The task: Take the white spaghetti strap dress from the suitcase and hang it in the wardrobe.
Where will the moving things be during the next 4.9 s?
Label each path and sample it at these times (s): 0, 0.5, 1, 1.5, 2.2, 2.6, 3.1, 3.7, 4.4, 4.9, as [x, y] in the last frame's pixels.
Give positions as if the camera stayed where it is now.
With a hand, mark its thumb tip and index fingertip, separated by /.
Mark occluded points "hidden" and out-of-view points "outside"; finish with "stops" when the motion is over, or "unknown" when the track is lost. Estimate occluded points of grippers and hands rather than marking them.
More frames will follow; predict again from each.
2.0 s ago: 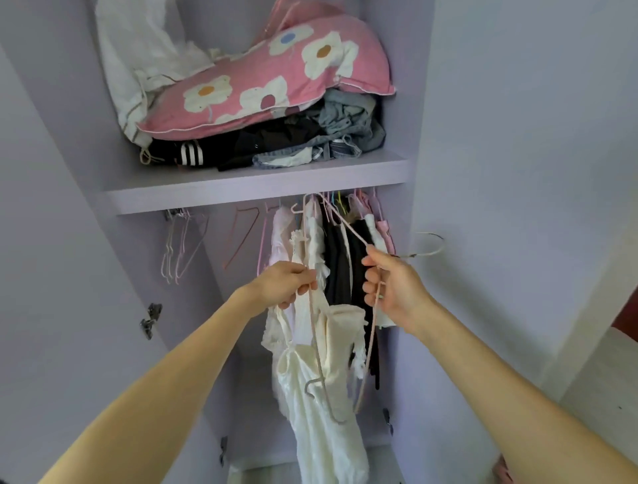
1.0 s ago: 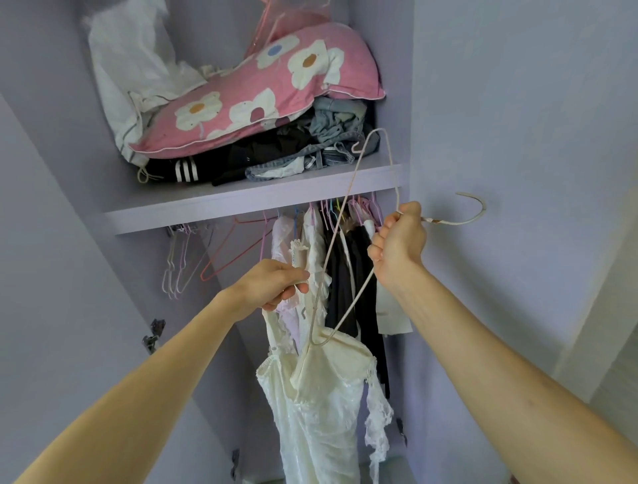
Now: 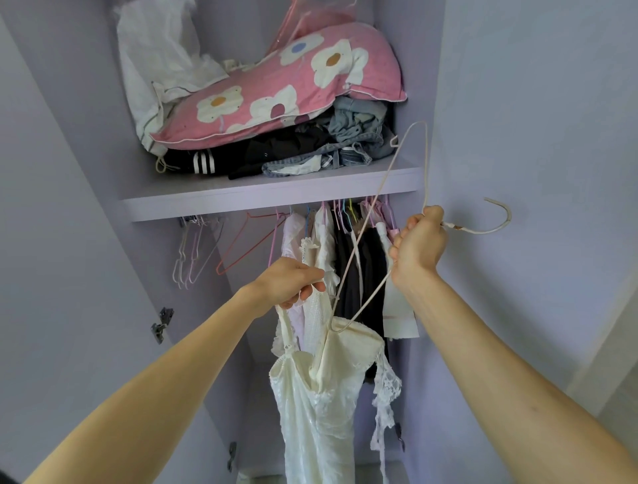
white spaghetti strap dress: [319, 411] [321, 406] [317, 407] [321, 400] [270, 391] [276, 392] [299, 379] [320, 383] [307, 379] [253, 291]
pale pink wire hanger: [387, 230] [389, 230] [354, 236] [327, 235] [302, 239] [305, 242] [309, 233] [314, 226] [280, 207] [276, 26]
left hand: [320, 274]/[321, 293] [327, 272]/[327, 292] [319, 284]/[312, 295] [236, 275]/[253, 268] [210, 264]/[217, 254] [203, 260]/[214, 255] [217, 257]/[230, 264] [258, 222]/[251, 220] [242, 183]/[235, 178] [219, 230]/[186, 237]
right hand: [422, 215]/[413, 230] [425, 214]/[415, 228] [379, 183]/[372, 199] [312, 169]/[318, 208] [305, 193]/[311, 226] [310, 199]/[320, 230] [311, 183]/[326, 209] [307, 179]/[320, 199] [357, 178]/[372, 202] [381, 42]/[391, 95]

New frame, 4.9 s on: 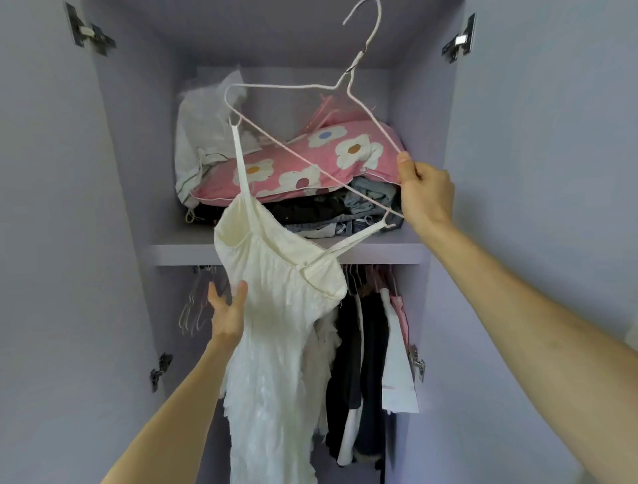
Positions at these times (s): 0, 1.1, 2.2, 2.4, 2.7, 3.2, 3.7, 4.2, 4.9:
white spaghetti strap dress: [274, 344] [290, 345] [214, 404] [208, 398] [208, 393] [236, 400] [261, 381] [255, 376] [229, 393]
pale pink wire hanger: [324, 135] [365, 189] [261, 349] [251, 343] [251, 342] [272, 341] [281, 340] [271, 329] [245, 331]
left hand: [243, 281]/[210, 283] [270, 276]/[251, 277] [224, 345]/[205, 340] [225, 339]/[209, 330] [228, 339]/[214, 330] [254, 346]/[245, 322] [279, 341]/[282, 324] [271, 341]/[277, 330] [247, 347]/[249, 334]
right hand: [404, 154]/[409, 192] [427, 202]/[440, 235] [289, 360]/[285, 368] [277, 353]/[273, 363] [279, 352]/[275, 365] [298, 352]/[296, 358] [296, 353]/[289, 353] [286, 353]/[283, 353] [265, 366]/[263, 376]

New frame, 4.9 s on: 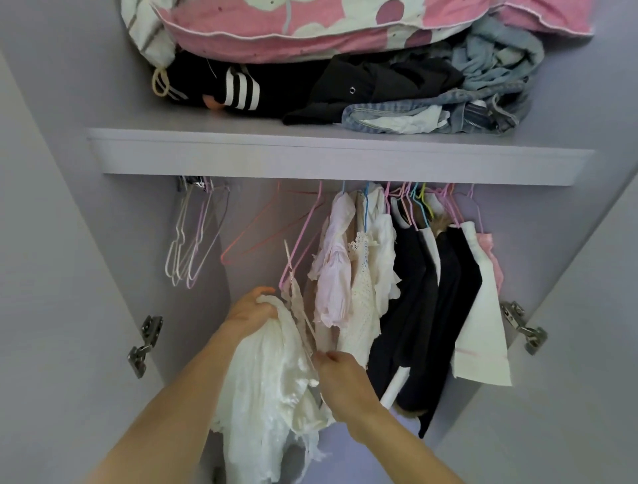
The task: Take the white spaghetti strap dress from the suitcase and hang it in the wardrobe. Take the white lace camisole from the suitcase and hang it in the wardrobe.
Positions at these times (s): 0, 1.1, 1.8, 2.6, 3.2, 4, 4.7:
white spaghetti strap dress: [264, 394] [280, 355] [288, 306] [282, 338] [288, 364] stops
pale pink wire hanger: [304, 314] [315, 247] [308, 198] [295, 223] [292, 234] stops
left hand: [275, 314]/[275, 292] [265, 295]/[277, 278] [286, 260]/[285, 233] [262, 269]/[260, 254] [336, 319]/[348, 305] outside outside
right hand: [323, 355]/[326, 378] [307, 264]/[299, 275] [299, 240]/[295, 239] [293, 234]/[293, 264] [390, 366]/[382, 356] outside outside

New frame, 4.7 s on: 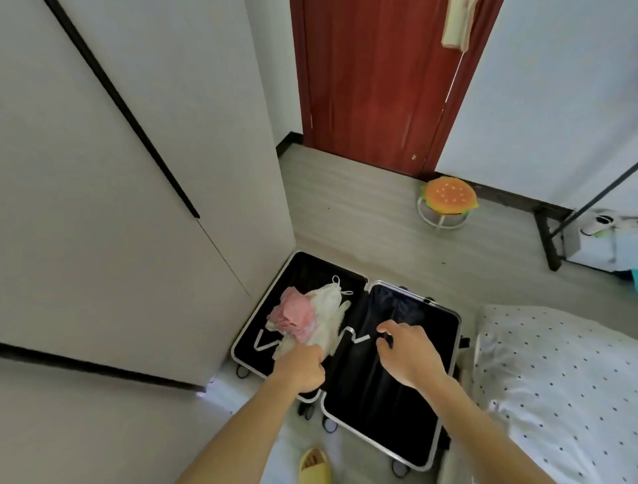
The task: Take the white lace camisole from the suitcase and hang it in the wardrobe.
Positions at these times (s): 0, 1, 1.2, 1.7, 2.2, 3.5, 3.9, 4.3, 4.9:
white lace camisole: [319, 337] [315, 349] [318, 353] [321, 301] [306, 371] outside outside outside hidden
left hand: [320, 364]/[322, 358] [316, 361]/[311, 358] [313, 351]/[309, 350] [300, 293]/[309, 289] [243, 437]/[271, 422] unknown
right hand: [380, 335]/[376, 324] [332, 369]/[330, 360] [337, 366]/[338, 350] [356, 309]/[365, 289] [357, 366]/[356, 370] unknown

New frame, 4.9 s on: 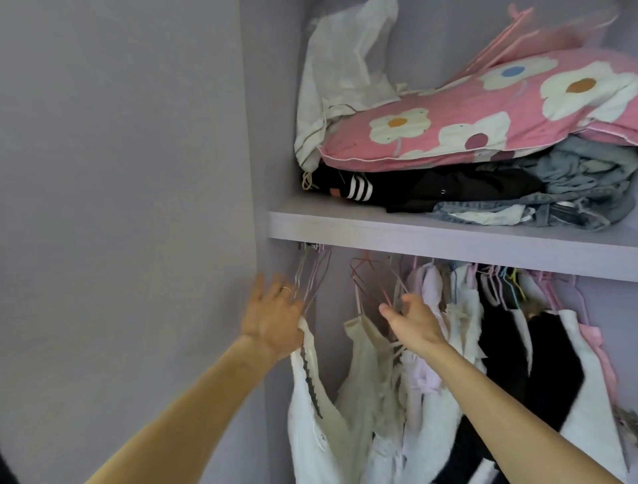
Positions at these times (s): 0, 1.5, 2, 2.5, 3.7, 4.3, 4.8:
white lace camisole: [317, 429] [259, 403] [260, 401] [261, 405] [263, 410] [301, 458] outside
coral red hanger: [371, 281] [341, 276] [349, 272] [341, 288] [335, 339] [380, 364] [449, 419]
left hand: [297, 318]/[298, 291] [264, 300]/[263, 273] [263, 300]/[260, 274] [262, 300]/[260, 274] [264, 310]/[257, 287] [322, 381]/[337, 382] [416, 416]/[423, 438]
right hand: [381, 304]/[401, 296] [350, 293]/[351, 300] [358, 287]/[356, 293] [358, 310]/[355, 318] [349, 351]/[347, 353] [432, 363]/[431, 397] outside

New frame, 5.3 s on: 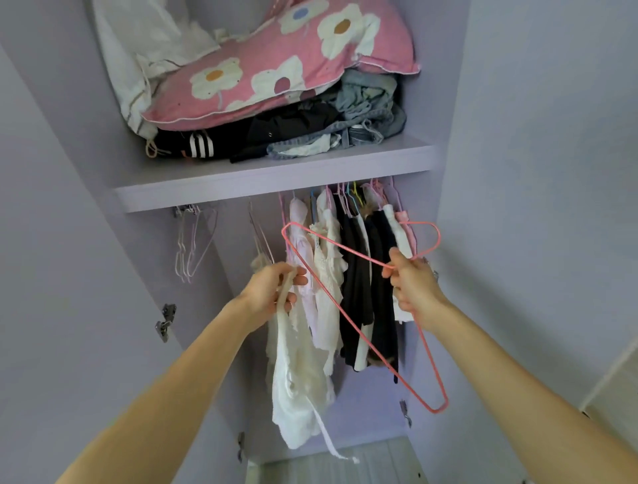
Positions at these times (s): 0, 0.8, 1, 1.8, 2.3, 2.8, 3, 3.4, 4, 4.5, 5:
white lace camisole: [299, 384] [320, 376] [360, 378] [336, 378] [347, 379] [290, 370] [254, 370] [269, 374] [336, 385] [345, 375] [327, 364]
coral red hanger: [374, 304] [422, 324] [427, 323] [348, 324] [355, 352] [382, 320] [387, 316] [396, 301] [324, 343] [315, 347] [316, 277]
left hand: [291, 270]/[305, 276] [327, 285]/[350, 267] [338, 287]/[351, 283] [330, 251]/[333, 277] [340, 268]/[336, 287] [277, 262]/[291, 278] [280, 273]/[280, 286] [290, 280]/[286, 290] [317, 252]/[307, 270] [323, 296]/[327, 332] [307, 270]/[298, 301]
right hand: [393, 248]/[386, 274] [341, 296]/[341, 297] [342, 291]/[344, 291] [329, 269]/[326, 260] [335, 281]/[345, 292] [387, 235]/[381, 242] [398, 220]/[393, 238] [369, 220]/[375, 243] [318, 254]/[303, 270] [345, 245]/[330, 256] [337, 271]/[335, 257]

